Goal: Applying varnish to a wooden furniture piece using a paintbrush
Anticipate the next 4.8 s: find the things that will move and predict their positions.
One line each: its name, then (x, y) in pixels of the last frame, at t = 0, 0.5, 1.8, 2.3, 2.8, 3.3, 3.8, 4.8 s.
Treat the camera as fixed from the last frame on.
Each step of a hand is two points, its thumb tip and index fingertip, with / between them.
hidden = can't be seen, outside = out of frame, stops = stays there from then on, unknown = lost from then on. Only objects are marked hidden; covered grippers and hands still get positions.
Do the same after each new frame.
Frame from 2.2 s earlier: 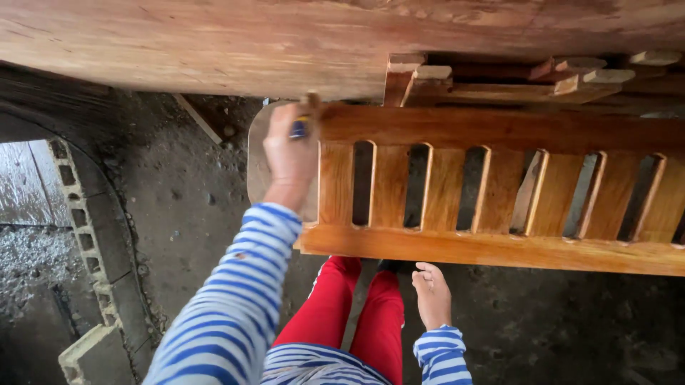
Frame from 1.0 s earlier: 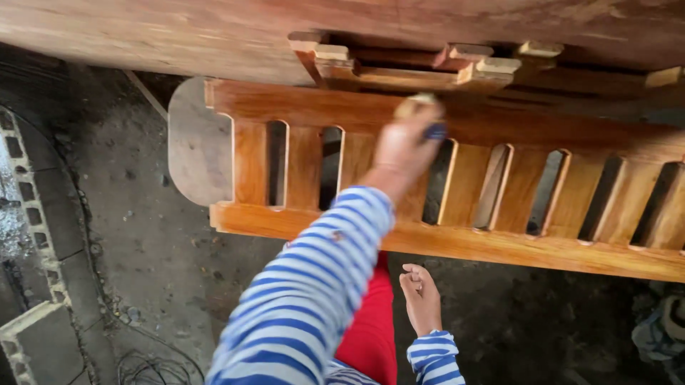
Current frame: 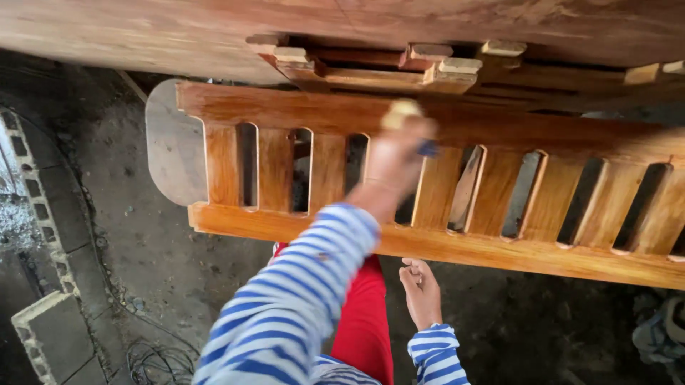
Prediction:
paintbrush with yellow and blue handle: (412, 130) (371, 116) (165, 109) (347, 159) (164, 115) (295, 174) (220, 148) (253, 237)
left hand: (430, 134)/(429, 134) (356, 111)/(365, 111) (173, 104)/(169, 102) (354, 161)/(353, 143) (175, 112)/(170, 116) (305, 180)/(300, 174) (231, 142)/(224, 143) (257, 249)/(262, 236)
right hand: (403, 269)/(402, 263) (411, 271)/(409, 265) (358, 250)/(361, 243) (354, 249)/(358, 242) (358, 253)/(361, 246) (351, 253)/(357, 244) stops

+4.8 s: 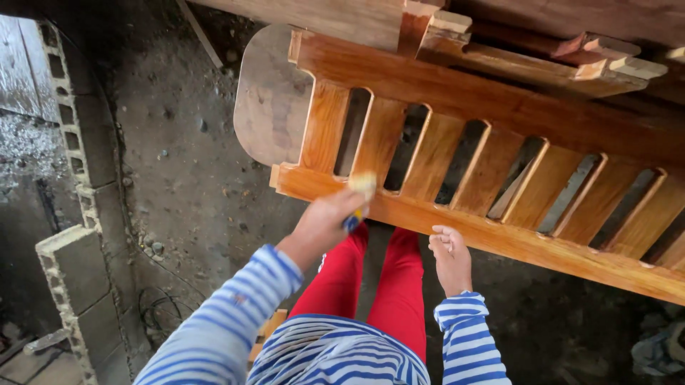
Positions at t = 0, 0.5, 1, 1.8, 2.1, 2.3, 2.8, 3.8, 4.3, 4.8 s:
paintbrush with yellow and blue handle: (359, 205) (349, 191) (306, 164) (291, 170) (319, 161) (325, 139) (328, 141) (374, 191) (415, 117) (387, 215)
left hand: (360, 218)/(369, 205) (358, 189)/(354, 187) (317, 159)/(308, 161) (291, 164)/(286, 165) (328, 158)/(321, 157) (340, 136)/(333, 136) (343, 137)/(336, 141) (381, 200)/(384, 192) (417, 121)/(420, 121) (389, 226)/(399, 217)
right hand: (434, 240)/(435, 229) (435, 243)/(436, 234) (436, 244)/(438, 234) (393, 257)/(391, 248) (405, 255)/(404, 247) (409, 257)/(408, 248) (411, 259)/(410, 251) (427, 267)/(427, 259) (438, 273)/(433, 264) (435, 271)/(434, 262)

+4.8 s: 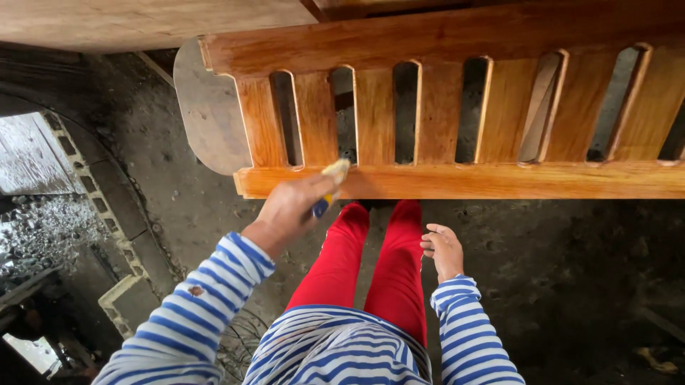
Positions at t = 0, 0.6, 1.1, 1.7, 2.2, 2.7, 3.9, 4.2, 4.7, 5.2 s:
paintbrush with yellow and blue handle: (331, 190) (337, 72) (359, 209) (385, 77) (394, 183) (300, 209) (345, 200) (252, 209) (294, 210) (289, 202)
left hand: (337, 201)/(344, 189) (352, 72)/(345, 69) (362, 221)/(373, 213) (386, 85)/(394, 60) (411, 187)/(404, 180) (309, 206)/(304, 204) (358, 199)/(353, 199) (262, 206)/(258, 205) (307, 209)/(300, 209) (301, 202)/(298, 202)
right hand: (430, 236)/(429, 227) (447, 240)/(445, 231) (452, 237)/(450, 228) (456, 230)/(452, 224) (473, 219)/(469, 212) (447, 228)/(444, 220) (412, 238)/(412, 230) (419, 238)/(418, 229) (406, 240)/(407, 229) (406, 230)/(405, 220)

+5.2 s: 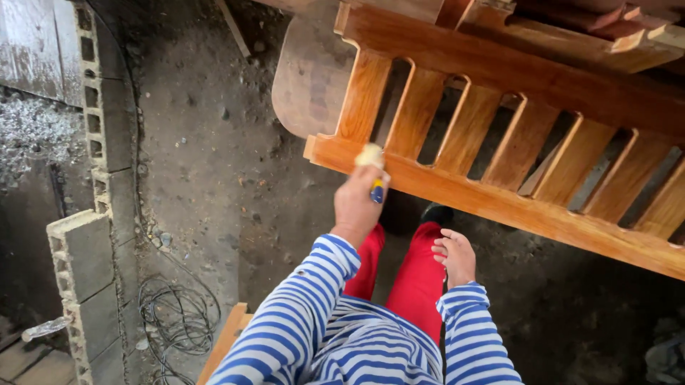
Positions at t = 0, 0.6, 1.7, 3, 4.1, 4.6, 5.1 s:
paintbrush with yellow and blue handle: (375, 175) (370, 88) (356, 61) (330, 96) (354, 106) (369, 102) (392, 123)
left hand: (386, 179)/(383, 178) (378, 91)/(381, 93) (369, 68)/(366, 61) (340, 84)/(331, 87) (356, 97)/(348, 96) (382, 102)/(381, 92) (395, 134)/(383, 135)
right hand: (446, 240)/(444, 231) (463, 259)/(457, 251) (449, 250)/(445, 244) (445, 242)/(444, 234) (452, 247)/(451, 240) (454, 244)/(452, 236) (465, 258)/(463, 250)

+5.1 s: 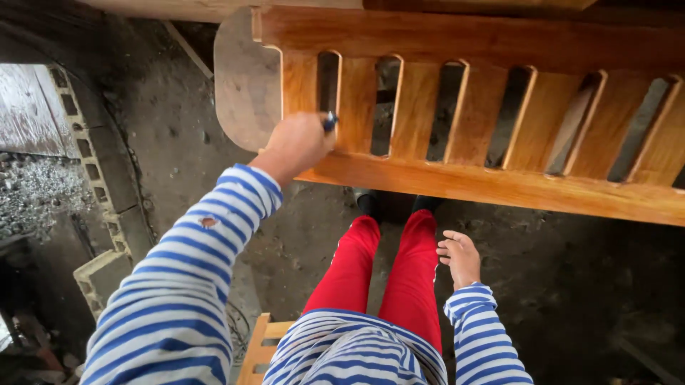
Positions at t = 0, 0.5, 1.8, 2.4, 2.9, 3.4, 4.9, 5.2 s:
paintbrush with yellow and blue handle: (329, 122) (313, 55) (316, 59) (316, 103) (321, 47) (304, 135) (304, 57) (304, 53)
left hand: (334, 133)/(323, 136) (321, 64)/(311, 63) (320, 65)/(313, 68) (320, 98)/(312, 109) (328, 46)/(318, 68) (310, 129)/(299, 135) (301, 49)/(298, 61) (296, 43)/(294, 46)
right hand: (447, 243)/(445, 234) (460, 252)/(456, 243) (468, 247)/(463, 239) (469, 245)/(464, 239) (479, 250)/(473, 243) (479, 246)/(477, 239) (435, 232)/(431, 225) (437, 236)/(434, 229)

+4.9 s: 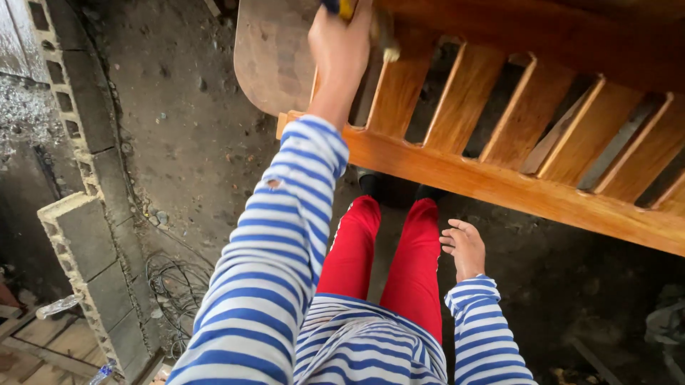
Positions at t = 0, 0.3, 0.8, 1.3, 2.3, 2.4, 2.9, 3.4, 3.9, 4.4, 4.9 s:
paintbrush with yellow and blue handle: (362, 15) (365, 11) (412, 159) (289, 143) (407, 173) (405, 177) (395, 181) (364, 174) (519, 223) (437, 214) (563, 253)
left hand: (363, 4)/(351, 18) outside (427, 165)/(423, 155) (307, 142)/(303, 138) (416, 172)/(419, 171) (415, 175)/(417, 175) (410, 185)/(414, 184) (378, 170)/(378, 169) (534, 242)/(529, 231) (446, 214)/(447, 212) (572, 277)/(572, 257)
right hand: (454, 231)/(449, 223) (454, 235)/(450, 227) (442, 233)/(441, 224) (436, 235)/(436, 225) (481, 251)/(479, 241) (485, 249)/(483, 240) (492, 250)/(489, 242) (499, 249)/(494, 240) (503, 259)/(502, 253) (517, 270)/(513, 261) (517, 277)/(515, 269)

